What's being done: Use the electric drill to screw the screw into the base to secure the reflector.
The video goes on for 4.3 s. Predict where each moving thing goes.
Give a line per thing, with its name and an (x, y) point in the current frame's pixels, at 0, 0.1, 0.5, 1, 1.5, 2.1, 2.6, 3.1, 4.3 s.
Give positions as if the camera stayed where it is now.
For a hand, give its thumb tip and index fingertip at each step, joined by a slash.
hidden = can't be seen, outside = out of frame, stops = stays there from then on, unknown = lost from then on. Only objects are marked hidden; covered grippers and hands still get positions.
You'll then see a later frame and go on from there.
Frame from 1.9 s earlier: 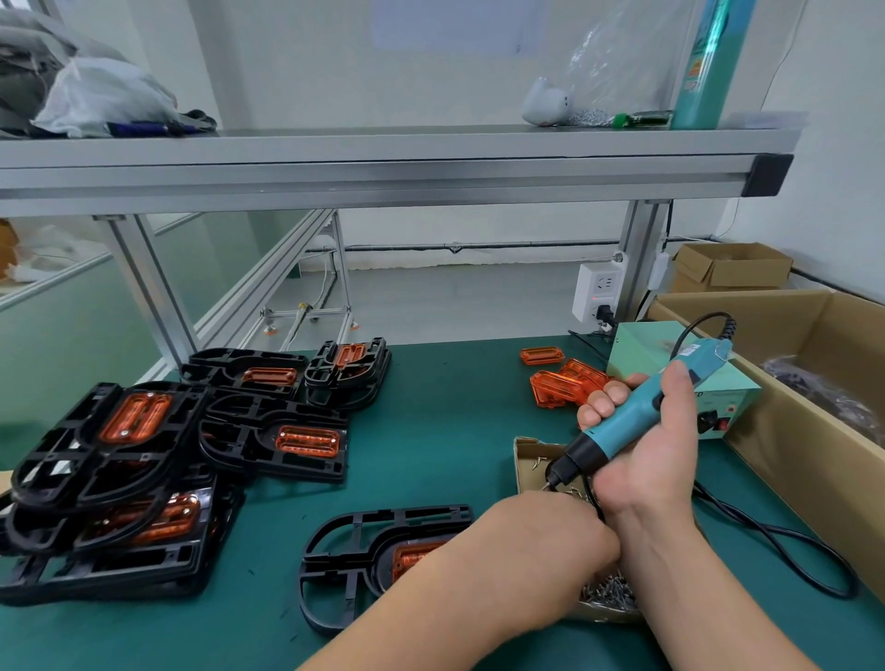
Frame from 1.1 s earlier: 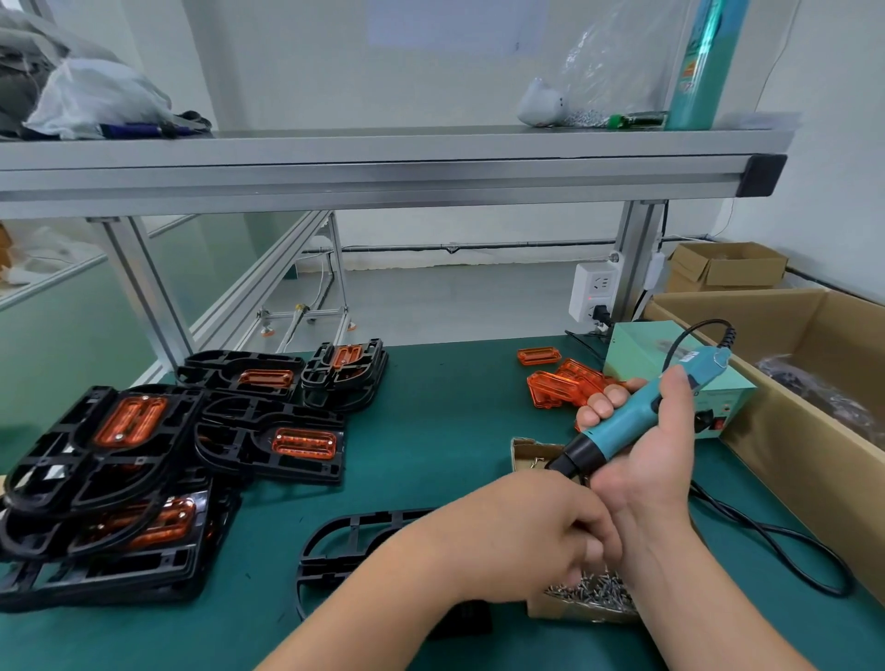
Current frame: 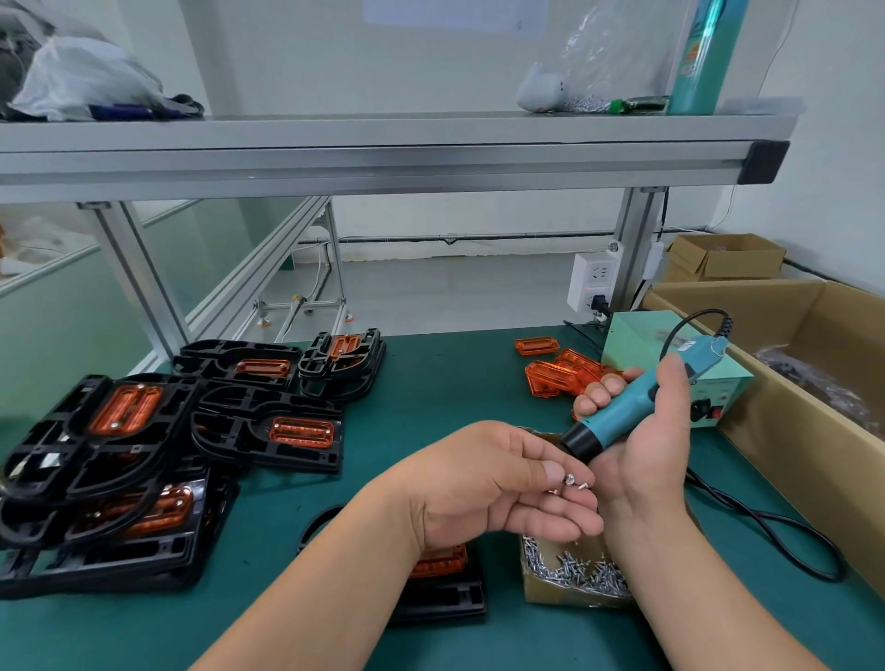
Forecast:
teal electric screwdriver: (635, 403) (635, 403) (634, 403) (632, 404) (632, 404) (633, 404) (632, 403) (632, 403) (583, 408)
small silver screw: (570, 480) (570, 483) (578, 501) (573, 498) hidden hidden hidden hidden hidden
small silver screw: (584, 486) (584, 487) (585, 496) (585, 505) hidden hidden hidden hidden hidden
left hand: (562, 476)/(591, 482) (563, 481)/(591, 485) (576, 488)/(590, 496) (565, 497)/(589, 499) (573, 511)/(585, 518) (592, 531)/(569, 542) (568, 496)/(577, 512) (525, 432)/(530, 436) (445, 512)/(455, 504)
right hand: (663, 354)/(628, 378) (664, 354)/(628, 376) (662, 351)/(628, 377) (660, 352)/(631, 377) (661, 353)/(628, 377) (661, 353)/(629, 378) (660, 352)/(626, 377) (658, 351)/(625, 377) (610, 356)/(573, 380)

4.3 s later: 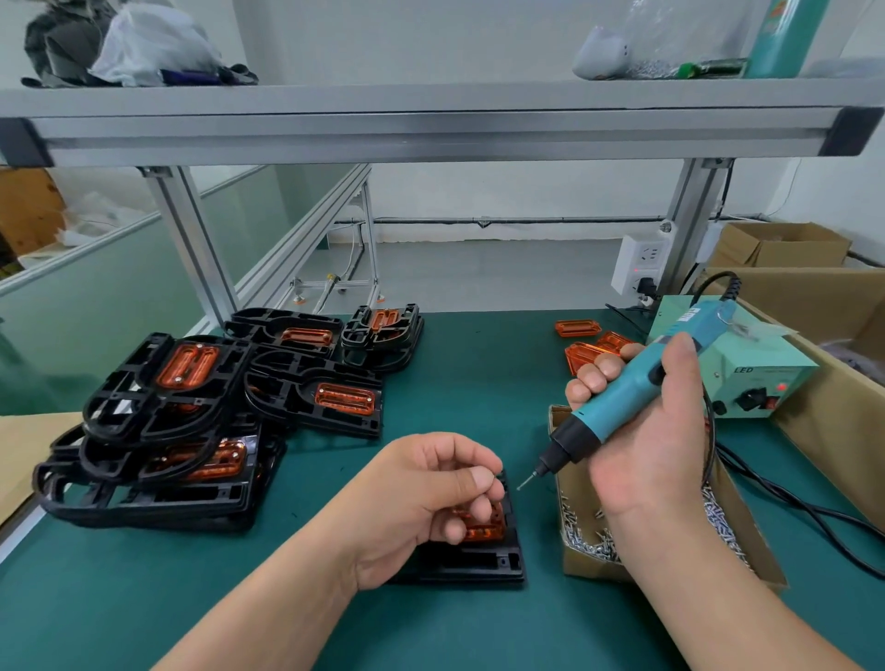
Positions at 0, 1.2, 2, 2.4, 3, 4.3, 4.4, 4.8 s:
teal electric screwdriver: (633, 386) (629, 387) (630, 387) (635, 386) (628, 391) (597, 380) (596, 379) (586, 374)
black plastic base with orange reflector: (449, 542) (449, 542) (449, 542) (449, 542) (449, 542) (449, 542) (449, 542) (431, 541)
small silver screw: hidden (509, 492) (512, 492) (508, 482) (509, 485) (501, 508) (501, 508) (495, 511)
left hand: (487, 480)/(497, 473) (505, 496)/(511, 484) (500, 494)/(508, 482) (490, 486)/(507, 495) (497, 490)/(508, 497) (452, 444)/(463, 453) (457, 449)/(466, 457) (476, 477)/(482, 477)
right hand: (666, 333)/(624, 357) (667, 334)/(619, 357) (665, 335)/(618, 360) (664, 335)/(625, 355) (657, 340)/(619, 368) (583, 346)/(575, 368) (583, 351)/(575, 374) (560, 359)/(551, 371)

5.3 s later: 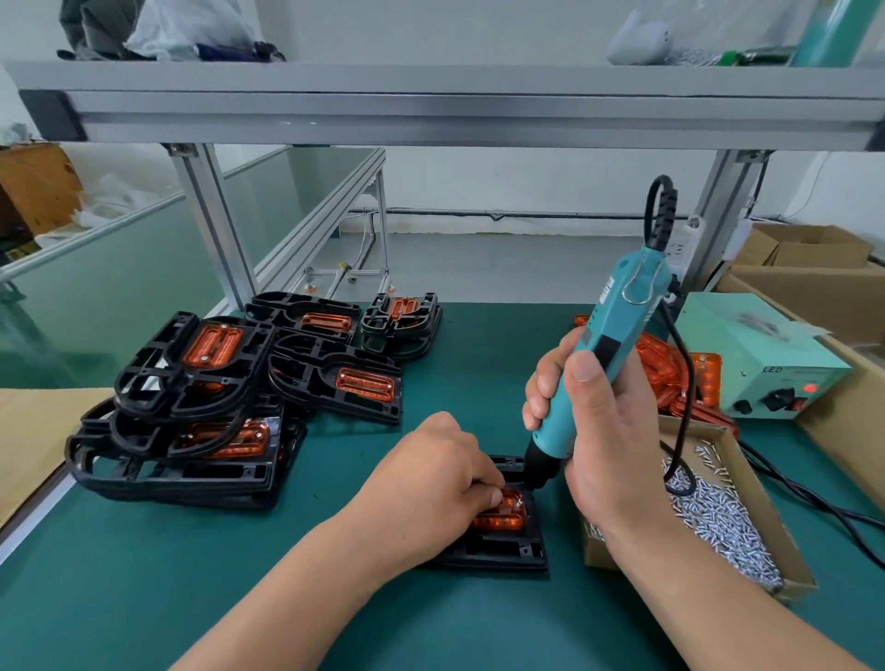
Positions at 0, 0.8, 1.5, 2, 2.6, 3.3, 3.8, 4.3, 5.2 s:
teal electric screwdriver: (600, 354) (575, 350) (580, 351) (565, 355) (563, 356) (542, 361) (565, 361) (625, 367) (633, 374)
left hand: (505, 485)/(509, 488) (504, 482)/(510, 483) (500, 479)/(508, 486) (494, 479)/(510, 481) (494, 479)/(509, 484) (492, 479)/(503, 490) (494, 478)/(509, 483) (493, 469)/(509, 471) (498, 462)/(506, 450)
right hand: (574, 345)/(561, 357) (545, 338)/(539, 361) (550, 340)/(539, 355) (530, 350)/(522, 358) (527, 354)/(521, 366) (504, 366)/(503, 382) (524, 359)/(526, 374) (625, 323)/(604, 343) (658, 323)/(623, 347)

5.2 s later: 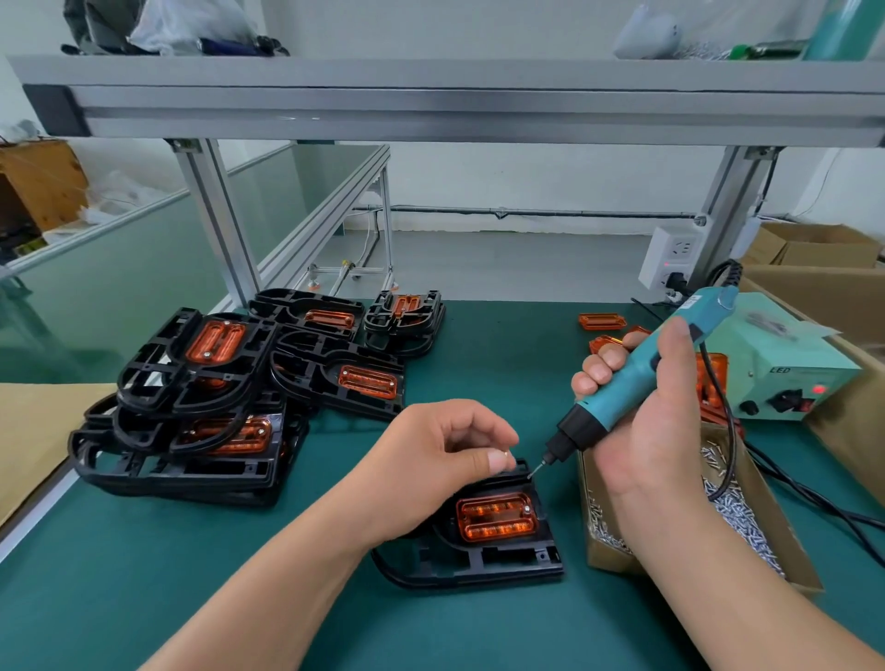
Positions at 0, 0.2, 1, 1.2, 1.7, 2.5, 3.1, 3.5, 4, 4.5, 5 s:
small silver screw: hidden hidden (525, 474) (523, 476) (521, 474) (520, 474) (517, 466) (519, 467) (519, 466) (519, 467) (515, 460)
left hand: (500, 460)/(508, 449) (506, 459)/(520, 452) (513, 475)/(524, 468) (512, 476)/(525, 469) (512, 474)/(525, 467) (510, 473)/(523, 465) (512, 464)/(518, 451) (516, 469)/(521, 458) (508, 464)/(521, 455) (508, 464)/(521, 455) (511, 459)/(517, 444)
right hand: (664, 321)/(628, 346) (672, 322)/(632, 347) (670, 325)/(627, 349) (671, 325)/(629, 348) (667, 324)/(626, 347) (666, 325)/(624, 348) (682, 324)/(632, 344) (673, 323)/(626, 346) (676, 323)/(628, 343) (670, 323)/(624, 344) (662, 325)/(619, 347)

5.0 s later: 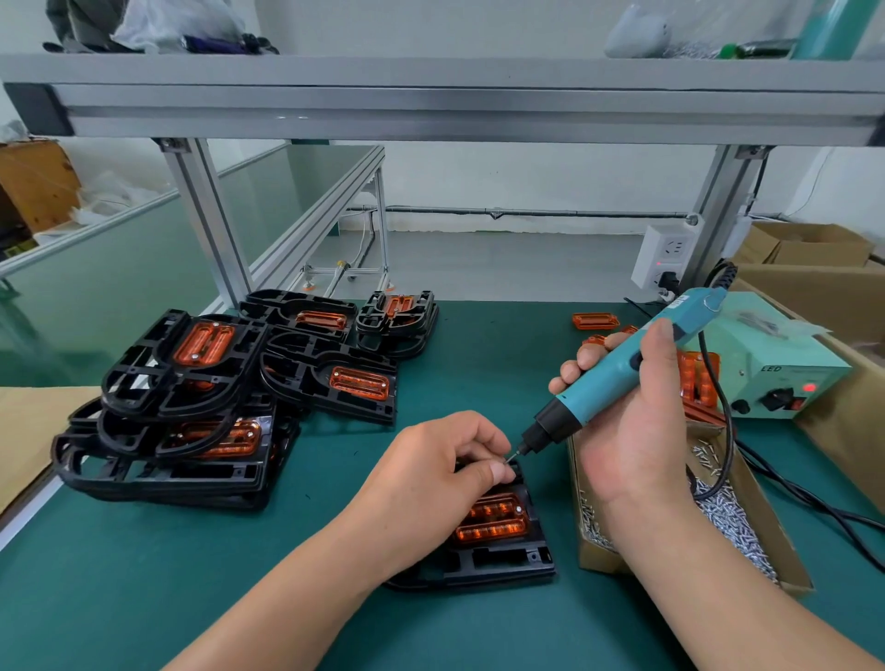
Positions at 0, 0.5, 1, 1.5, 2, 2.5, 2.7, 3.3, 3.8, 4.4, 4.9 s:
small silver screw: (506, 461) (502, 448) (499, 449) (499, 451) (490, 442) (484, 438) (484, 440) (487, 442) (490, 448) stops
left hand: (502, 460)/(508, 445) (496, 453)/(503, 444) (495, 449)/(489, 459) (491, 451)/(493, 452) (483, 440)/(486, 443) (478, 439)/(486, 434) (477, 441)/(489, 429) (486, 440)/(471, 451) (482, 446)/(484, 452) (475, 440)/(486, 448) (488, 458)/(490, 460)
right hand: (652, 325)/(609, 347) (648, 324)/(611, 342) (645, 326)/(610, 343) (641, 328)/(608, 345) (633, 328)/(600, 344) (628, 328)/(598, 342) (629, 328)/(598, 343) (629, 329)/(600, 345) (630, 327)/(597, 346) (642, 329)/(608, 350) (637, 327)/(604, 347)

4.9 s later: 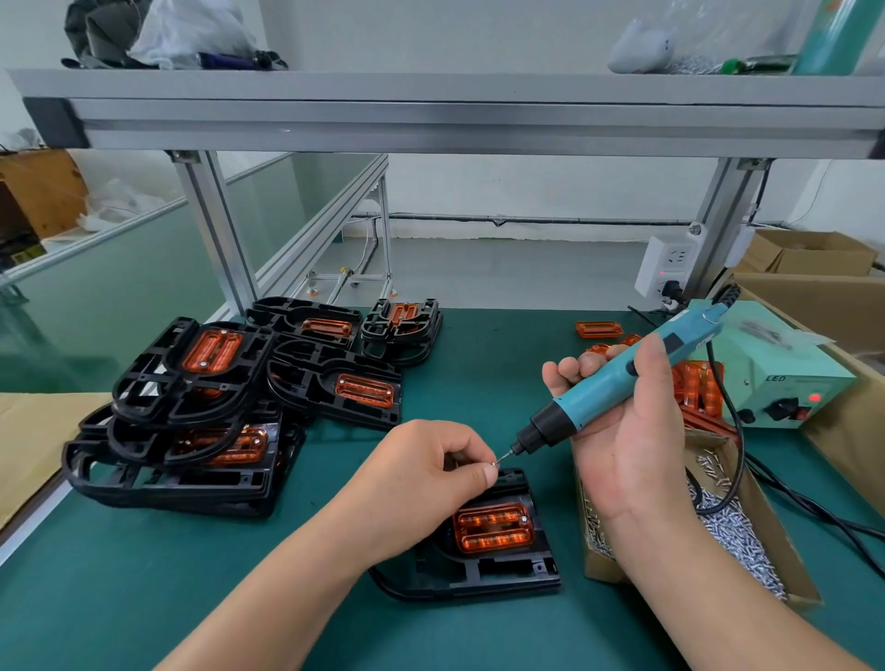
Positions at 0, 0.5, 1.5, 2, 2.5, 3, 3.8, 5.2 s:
teal electric screwdriver: (618, 378) (599, 378) (561, 380) (539, 377) (468, 385) stops
small silver screw: (496, 462) (478, 497) hidden hidden hidden hidden hidden hidden
left hand: (494, 467)/(495, 469) (452, 471)/(458, 469) (454, 475)/(466, 479) (463, 483)/(459, 498) (458, 486)/(435, 482) (450, 480)/(433, 475) (447, 480)/(430, 478) (445, 482)/(424, 481)
right hand: (642, 337)/(609, 356) (599, 344)/(579, 359) (543, 373)/(532, 377) (510, 373)/(501, 377) (431, 402)/(439, 396) (419, 402)/(429, 401) stops

